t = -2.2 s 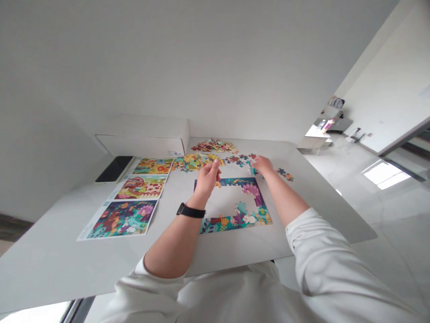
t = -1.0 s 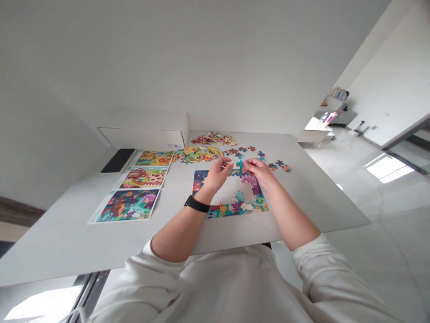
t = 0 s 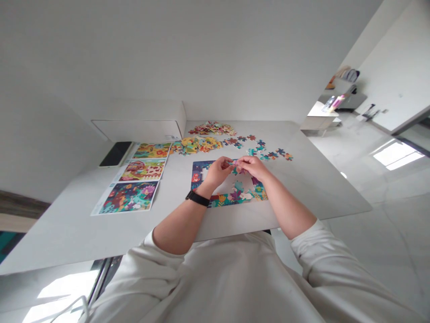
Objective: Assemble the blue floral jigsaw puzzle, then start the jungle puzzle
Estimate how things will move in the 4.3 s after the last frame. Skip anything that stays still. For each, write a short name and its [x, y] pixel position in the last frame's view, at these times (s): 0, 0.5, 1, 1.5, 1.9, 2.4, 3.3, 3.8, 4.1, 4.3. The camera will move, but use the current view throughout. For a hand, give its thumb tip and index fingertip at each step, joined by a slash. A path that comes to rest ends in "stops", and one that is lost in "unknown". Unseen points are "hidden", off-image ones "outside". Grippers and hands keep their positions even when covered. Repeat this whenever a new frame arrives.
teal and pink puzzle piece: [234, 162] [233, 163] [234, 162] [234, 159] [235, 159] [242, 165] [250, 175] stops
left hand: [236, 166]/[232, 163] [234, 159]/[228, 165] [231, 158]/[229, 163] [231, 157]/[226, 162] [230, 159]/[227, 163] [238, 172]/[238, 163] [242, 179]/[248, 176] stops
right hand: [235, 162]/[236, 166] [236, 163]/[237, 163] [238, 160]/[237, 162] [238, 160]/[239, 163] [239, 159]/[240, 161] [244, 167]/[246, 165] [254, 175]/[256, 175] stops

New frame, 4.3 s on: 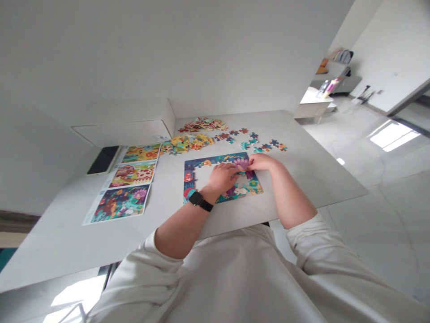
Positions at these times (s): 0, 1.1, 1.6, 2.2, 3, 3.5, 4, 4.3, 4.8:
dark blue puzzle piece: [231, 140] [231, 140] [231, 140] [231, 140] [231, 140] [231, 140] [231, 140] [230, 142] [222, 139]
left hand: [237, 176]/[242, 172] [242, 180]/[244, 176] [241, 178]/[245, 172] [235, 175]/[245, 169] [202, 137]/[203, 140] [200, 140]/[200, 149] [202, 141]/[201, 148] [201, 141]/[201, 149] [208, 143]/[207, 140]
right hand: [246, 171]/[251, 171] [246, 173]/[252, 171] [246, 172]/[250, 170] [245, 172]/[253, 169] [255, 138]/[254, 139] [245, 147]/[242, 143] [230, 146]/[233, 143] [233, 144]/[233, 141] [225, 142]/[228, 138]

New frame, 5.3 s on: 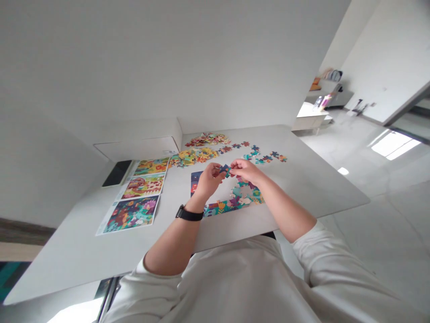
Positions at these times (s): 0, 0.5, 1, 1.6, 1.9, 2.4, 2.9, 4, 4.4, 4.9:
dark blue puzzle piece: [226, 170] [226, 173] [227, 173] [227, 172] [227, 171] [227, 171] [225, 170] [233, 175] stops
left hand: [227, 173]/[220, 169] [224, 172]/[219, 174] [222, 175]/[221, 170] [225, 181]/[225, 171] [224, 180]/[224, 170] [224, 180]/[224, 171] [226, 174]/[229, 170] [230, 180]/[233, 176] stops
right hand: [227, 172]/[230, 169] [228, 172]/[231, 172] [230, 174]/[232, 172] [229, 175]/[231, 171] [230, 177]/[230, 171] [230, 177]/[229, 170] [245, 165]/[243, 162] [241, 174]/[237, 173] [241, 174]/[236, 175] [239, 177]/[237, 178]

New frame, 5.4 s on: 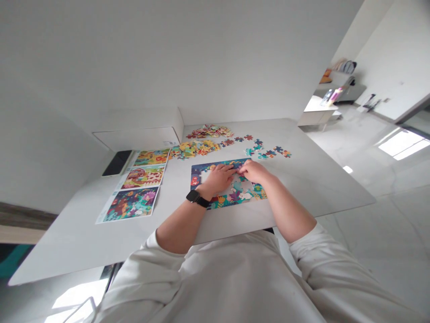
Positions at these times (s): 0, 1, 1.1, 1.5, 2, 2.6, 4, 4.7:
teal and white puzzle piece: [258, 147] [258, 147] [258, 147] [258, 147] [258, 147] [258, 147] [236, 160] [230, 166]
left hand: [231, 177]/[237, 172] [234, 178]/[237, 171] [234, 177]/[237, 171] [230, 173]/[233, 169] [228, 171]/[232, 170] [220, 166]/[225, 162] [221, 163]/[223, 161] [226, 169]/[227, 162]
right hand: [243, 172]/[237, 174] [243, 171]/[237, 174] [244, 171]/[237, 173] [244, 169]/[238, 169] [245, 168]/[238, 169] [272, 142]/[268, 140] [238, 160]/[242, 156] [234, 166]/[235, 163]

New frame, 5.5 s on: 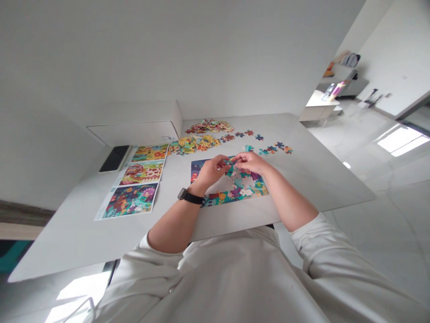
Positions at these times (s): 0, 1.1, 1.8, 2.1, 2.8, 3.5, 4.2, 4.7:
teal and white puzzle piece: [230, 168] [229, 180] [229, 182] stops
left hand: [229, 167]/[229, 162] [226, 182]/[225, 181] [226, 183]/[225, 181] [226, 184]/[226, 180] [225, 184]/[225, 179] [228, 189]/[226, 176] [230, 180]/[225, 174] [223, 166]/[223, 166]
right hand: [233, 168]/[232, 163] [231, 182]/[229, 179] [233, 183]/[231, 181] [233, 183]/[231, 182] [234, 187]/[230, 180] [234, 187]/[232, 181] [267, 146]/[264, 146] [300, 147]/[298, 146]

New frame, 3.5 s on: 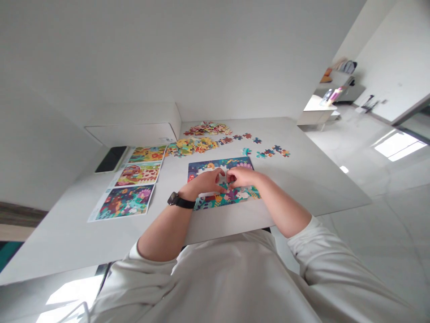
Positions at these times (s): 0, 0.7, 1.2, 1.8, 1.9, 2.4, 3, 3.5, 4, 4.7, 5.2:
orange and teal puzzle piece: [285, 153] [285, 153] [285, 153] [284, 153] [285, 153] [263, 142] [209, 175] [207, 176] [209, 185] [212, 191] [212, 190]
left hand: [225, 191]/[224, 178] [227, 182]/[223, 177] [221, 168]/[221, 168] [220, 167]/[220, 165] [219, 166]/[219, 165] [193, 151]/[194, 148] [205, 166]/[205, 172] [210, 174]/[206, 178] [213, 180]/[207, 182] [212, 186]/[209, 188] [210, 186]/[211, 185]
right hand: [231, 189]/[229, 184] [265, 149]/[262, 149] [298, 151]/[295, 149] [282, 154]/[290, 155] [282, 155]/[290, 153] [264, 138]/[270, 140] [215, 174]/[217, 170] [215, 176]/[216, 175] [216, 180]/[217, 180] [218, 190]/[219, 186] [219, 189]/[218, 185]

